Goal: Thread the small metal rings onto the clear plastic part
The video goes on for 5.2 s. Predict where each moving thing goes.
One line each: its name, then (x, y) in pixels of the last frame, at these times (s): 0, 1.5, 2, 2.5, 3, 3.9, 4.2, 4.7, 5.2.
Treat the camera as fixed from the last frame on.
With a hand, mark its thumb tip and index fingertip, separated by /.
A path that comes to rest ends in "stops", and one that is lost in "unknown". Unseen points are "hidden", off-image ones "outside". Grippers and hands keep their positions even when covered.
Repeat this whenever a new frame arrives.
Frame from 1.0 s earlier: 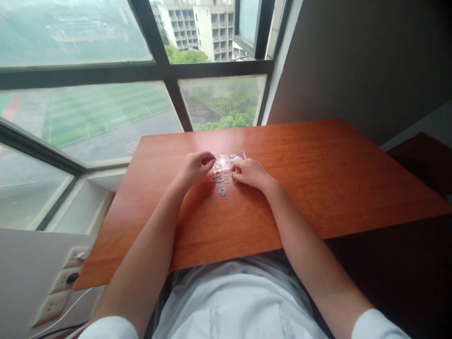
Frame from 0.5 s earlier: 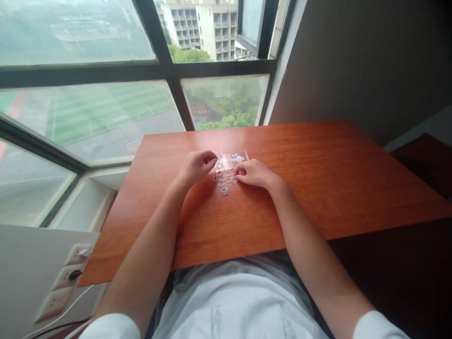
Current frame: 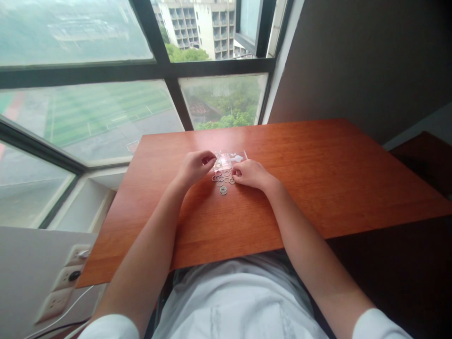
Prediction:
small thin metal ring: (233, 176) (229, 166) (230, 165) (231, 162) hidden hidden hidden hidden hidden
small thin metal ring: hidden hidden hidden hidden (227, 178) (226, 177) (229, 176) (228, 166) (228, 163)
left hand: (215, 161)/(216, 161) (226, 169)/(228, 170) (212, 159)/(213, 160) (211, 159)/(212, 160) (213, 160)/(214, 160) (213, 160)/(215, 160) (213, 161)/(215, 161) (214, 161)/(215, 161) (225, 163)/(226, 164)
right hand: (236, 176)/(234, 177) (230, 168)/(229, 166) (232, 168)/(229, 167) (234, 165)/(232, 164) (230, 174)/(227, 173) (230, 177)/(226, 178) (231, 177)/(230, 177) (230, 167)/(229, 167) (230, 164)/(229, 163)

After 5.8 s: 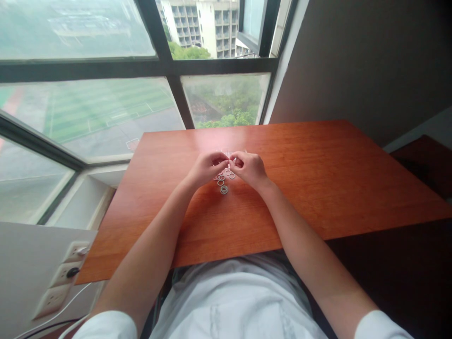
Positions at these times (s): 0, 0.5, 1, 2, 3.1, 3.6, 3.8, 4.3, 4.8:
small thin metal ring: (229, 161) (240, 156) (242, 163) (234, 163) (235, 158) (234, 158) (234, 159) hidden hidden
left hand: (231, 163)/(230, 165) (228, 162)/(228, 162) (222, 158)/(222, 159) (224, 159)/(224, 160) (217, 159)/(217, 160) stops
right hand: (232, 163)/(230, 161) (241, 158)/(239, 157) (243, 165)/(241, 164) (235, 164)/(234, 163) (236, 160)/(235, 158) (236, 161)/(234, 160) (236, 162)/(234, 161) (235, 167)/(234, 166) (234, 174)/(233, 176)

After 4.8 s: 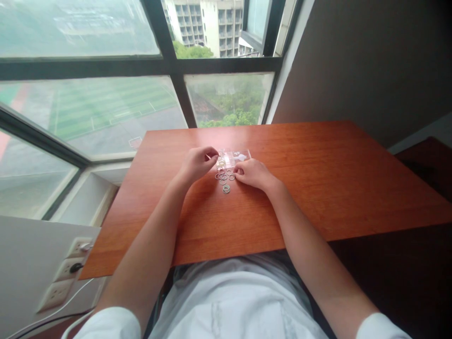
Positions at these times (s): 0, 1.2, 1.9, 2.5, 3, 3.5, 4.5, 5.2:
small thin metal ring: (233, 176) (234, 174) (233, 173) (234, 172) (235, 173) (235, 166) (233, 160) hidden
left hand: (218, 158)/(219, 158) (218, 158)/(219, 159) (218, 158)/(220, 158) (212, 155)/(213, 155) (215, 160)/(216, 159) (217, 156)/(218, 157) (227, 162)/(227, 163) (215, 156)/(216, 152)
right hand: (236, 174)/(235, 175) (236, 172)/(236, 173) (236, 174)/(235, 174) (236, 172)/(234, 172) (237, 174)/(236, 174) (236, 166)/(234, 165) (235, 163)/(233, 162) (232, 173)/(229, 172)

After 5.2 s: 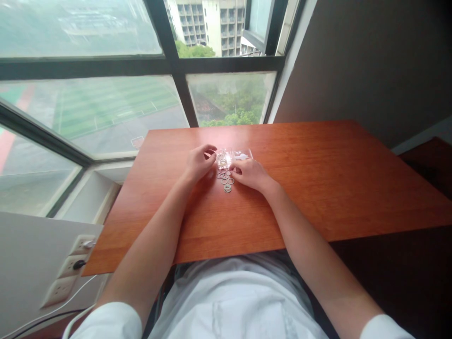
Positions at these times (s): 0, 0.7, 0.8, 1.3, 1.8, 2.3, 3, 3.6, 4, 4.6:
left hand: (216, 155)/(217, 151) (216, 156)/(218, 155) (216, 156)/(218, 155) (218, 159)/(219, 157) (218, 158)/(219, 157) (218, 159)/(219, 157) (219, 159)/(220, 157) (223, 164)/(226, 159) (223, 165)/(226, 159) (217, 158)/(220, 156)

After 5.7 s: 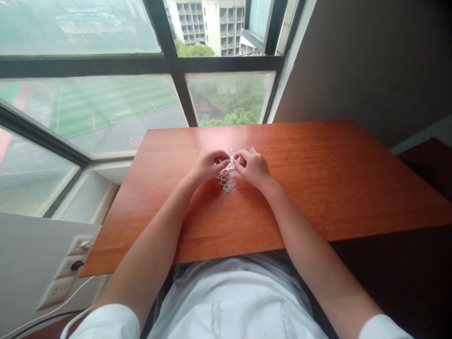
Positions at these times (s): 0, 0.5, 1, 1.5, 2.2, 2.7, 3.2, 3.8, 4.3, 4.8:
small thin metal ring: hidden hidden hidden hidden hidden hidden hidden (229, 168) (232, 157) (231, 158)
left hand: (231, 163)/(230, 163) (217, 151)/(217, 153) (220, 156)/(220, 157) (218, 157)/(218, 157) (217, 158)/(219, 154) (217, 159)/(220, 155) (216, 158)/(218, 155) (217, 158)/(220, 155) (232, 159)/(232, 159) (231, 163)/(231, 162)
right hand: (236, 162)/(234, 161) (236, 166)/(236, 165) (231, 168)/(230, 166) (241, 164)/(239, 163) (241, 166)/(238, 166) (225, 188)/(225, 187) (228, 179)/(226, 178) (230, 170)/(229, 170) (233, 159)/(232, 159) (233, 161)/(232, 160)

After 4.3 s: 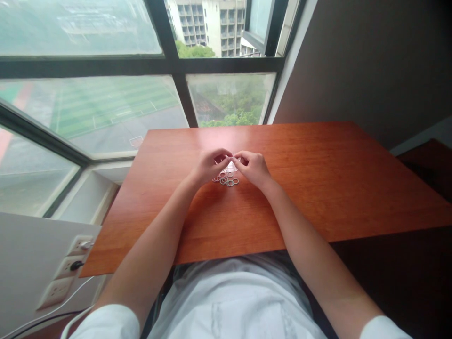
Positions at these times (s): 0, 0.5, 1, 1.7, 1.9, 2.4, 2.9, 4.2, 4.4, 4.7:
small thin metal ring: (232, 157) (232, 158) (232, 158) (236, 157) (243, 155) (239, 157) hidden hidden hidden hidden
left hand: (233, 160)/(233, 160) (232, 163)/(232, 162) (232, 163)/(232, 163) (225, 158)/(225, 160) (223, 156)/(222, 157) (224, 157)/(224, 157) (219, 156)/(220, 156) stops
right hand: (234, 160)/(233, 160) (233, 161)/(233, 160) (234, 160)/(234, 162) (236, 159)/(234, 160) (243, 156)/(242, 158) (240, 157)/(238, 160) (226, 179)/(223, 177) (232, 177)/(228, 179) (231, 182)/(228, 182) (232, 176)/(231, 177)

